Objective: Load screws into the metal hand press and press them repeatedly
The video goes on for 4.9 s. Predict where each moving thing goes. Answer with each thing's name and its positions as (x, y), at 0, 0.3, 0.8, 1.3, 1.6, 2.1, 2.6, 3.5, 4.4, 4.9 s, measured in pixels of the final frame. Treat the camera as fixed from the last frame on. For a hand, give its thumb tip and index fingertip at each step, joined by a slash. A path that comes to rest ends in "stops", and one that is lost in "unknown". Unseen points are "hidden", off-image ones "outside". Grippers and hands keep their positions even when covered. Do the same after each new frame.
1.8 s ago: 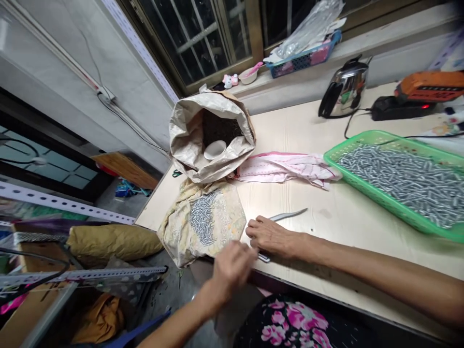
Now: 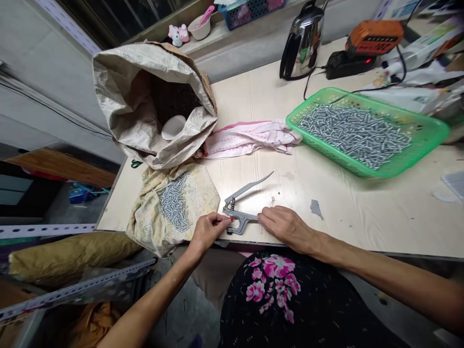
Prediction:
metal hand press: (241, 212) (243, 212) (243, 216) (244, 216) (246, 216) (245, 216) (246, 217) (258, 207) (241, 220) (240, 219)
small silver screw: (230, 220) (230, 220) (232, 229) (233, 230) (233, 230) (233, 231) (232, 231) hidden hidden hidden
left hand: (234, 220)/(230, 224) (232, 220)/(229, 223) (234, 227)/(229, 234) (238, 228)/(229, 236) (237, 228)/(231, 235) (235, 229)/(230, 235) (235, 227)/(231, 225) (262, 209)/(259, 210) (290, 249)/(284, 223) (281, 251)/(277, 234)
right hand: (265, 219)/(264, 226) (267, 218)/(265, 226) (265, 221)/(266, 229) (265, 223)/(265, 228) (263, 225)/(259, 191) (267, 225)/(255, 188) (267, 221)/(265, 205) (265, 206)/(269, 208) (239, 214)/(238, 213) (215, 205)/(216, 208)

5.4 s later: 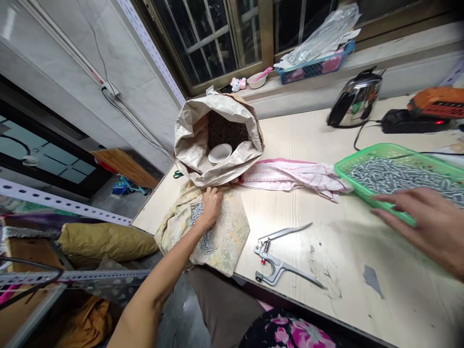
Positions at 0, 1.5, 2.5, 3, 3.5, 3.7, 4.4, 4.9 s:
metal hand press: (277, 259) (278, 258) (278, 258) (278, 260) (292, 257) (293, 258) (279, 246) (275, 256)
left hand: (221, 196)/(222, 198) (264, 264)/(256, 264) (275, 275)/(258, 273) (271, 274)/(254, 275) (299, 273)/(305, 244) (300, 272)/(303, 252) (307, 287)/(312, 263) (331, 324)/(327, 285)
right hand: (382, 214)/(367, 200) (299, 270)/(301, 282) (301, 283)/(293, 234) (300, 274)/(294, 245) (304, 275)/(302, 243) (308, 270)/(308, 260) (310, 257)/(307, 243) (286, 239)/(286, 235)

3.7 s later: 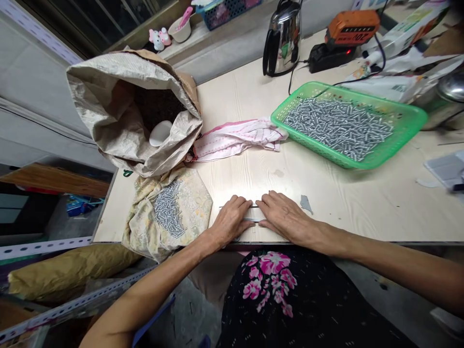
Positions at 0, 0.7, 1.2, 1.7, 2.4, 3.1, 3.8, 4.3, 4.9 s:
metal hand press: (249, 214) (236, 209) (233, 218) (234, 205) (236, 221) (236, 221) (236, 221) (235, 216) (235, 216)
small silver screw: hidden hidden hidden hidden hidden hidden (200, 197) (220, 225) (226, 231)
left hand: (255, 222)/(255, 205) (261, 232)/(262, 212) (278, 250)/(274, 224) (278, 254)/(269, 234) (197, 178)/(194, 174) (187, 184)/(189, 183) (199, 193)/(207, 194) (221, 225)/(221, 229) (228, 227)/(225, 233)
right hand: (260, 218)/(259, 211) (260, 208)/(257, 197) (239, 200)/(239, 197) (219, 231)/(217, 233) (249, 150)/(248, 152) unknown

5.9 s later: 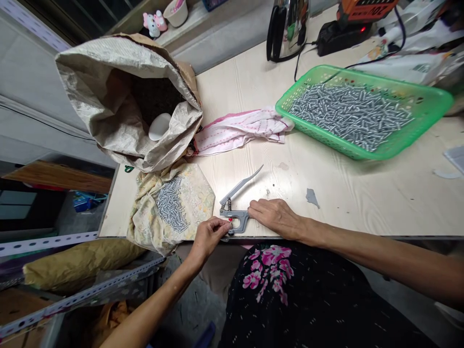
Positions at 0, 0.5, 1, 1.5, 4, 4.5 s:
metal hand press: (237, 210) (241, 210) (240, 210) (252, 205) (235, 218) (237, 215)
left hand: (233, 224)/(231, 228) (236, 225)/(230, 233) (234, 225)/(227, 233) (258, 216)/(260, 191) (180, 193)/(178, 196) (176, 193)/(183, 191)
right hand: (258, 212)/(255, 218) (257, 221)/(247, 189) (260, 215)/(249, 191) (267, 218)/(259, 194) (285, 181)/(281, 172) (251, 222)/(252, 222)

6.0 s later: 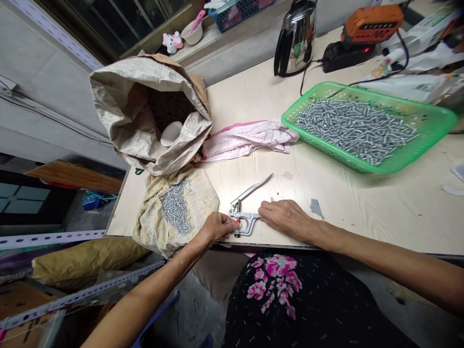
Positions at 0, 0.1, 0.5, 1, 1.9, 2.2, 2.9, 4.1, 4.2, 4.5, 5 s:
metal hand press: (247, 212) (248, 212) (249, 213) (248, 213) (260, 205) (260, 203) (239, 213) (243, 205) (243, 205) (240, 208) (240, 209)
left hand: (243, 225)/(236, 231) (243, 226)/(236, 231) (245, 227)/(237, 232) (249, 221)/(245, 212) (265, 211)/(264, 209) (263, 209)/(264, 202) (280, 235)/(278, 220) (200, 195)/(200, 196) (205, 197)/(204, 199) (231, 216)/(229, 219) (231, 219)/(228, 225)
right hand: (262, 216)/(266, 218) (261, 219)/(263, 213) (265, 220)/(253, 192) (264, 218)/(252, 196) (272, 205)/(273, 212) (268, 206)/(269, 200) (240, 203)/(239, 202) (262, 223)/(264, 221) (262, 221)/(264, 221) (266, 215)/(264, 224) (260, 215)/(263, 217)

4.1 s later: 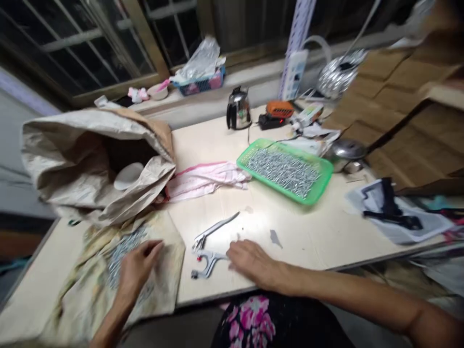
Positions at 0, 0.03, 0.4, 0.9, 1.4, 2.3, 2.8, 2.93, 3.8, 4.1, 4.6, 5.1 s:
metal hand press: (211, 250) (211, 250) (208, 254) (209, 254) (210, 256) (220, 252) (221, 251) (203, 252) (204, 264) (202, 274) (202, 274) (204, 264)
small silver screw: hidden hidden hidden hidden hidden hidden hidden hidden hidden hidden (181, 271) (193, 281)
left hand: (163, 245)/(162, 246) (168, 247)/(168, 248) (199, 267)/(197, 270) (200, 270)/(196, 277) (200, 271)/(196, 279) (221, 257)/(224, 248) (221, 260)/(224, 246) (219, 268)/(226, 258) (142, 292)/(147, 286) (147, 270)/(148, 274) (175, 272)/(179, 274) (191, 278)/(193, 283)
right hand: (231, 268)/(233, 264) (232, 265)/(234, 264) (234, 257)/(233, 269) (229, 258)/(232, 260) (227, 260)/(217, 229) (238, 259)/(226, 251) (228, 256)/(224, 243) (227, 244)/(225, 237) (190, 283)/(194, 285) (193, 250)/(189, 253) (225, 261)/(227, 255) (224, 265)/(224, 270)

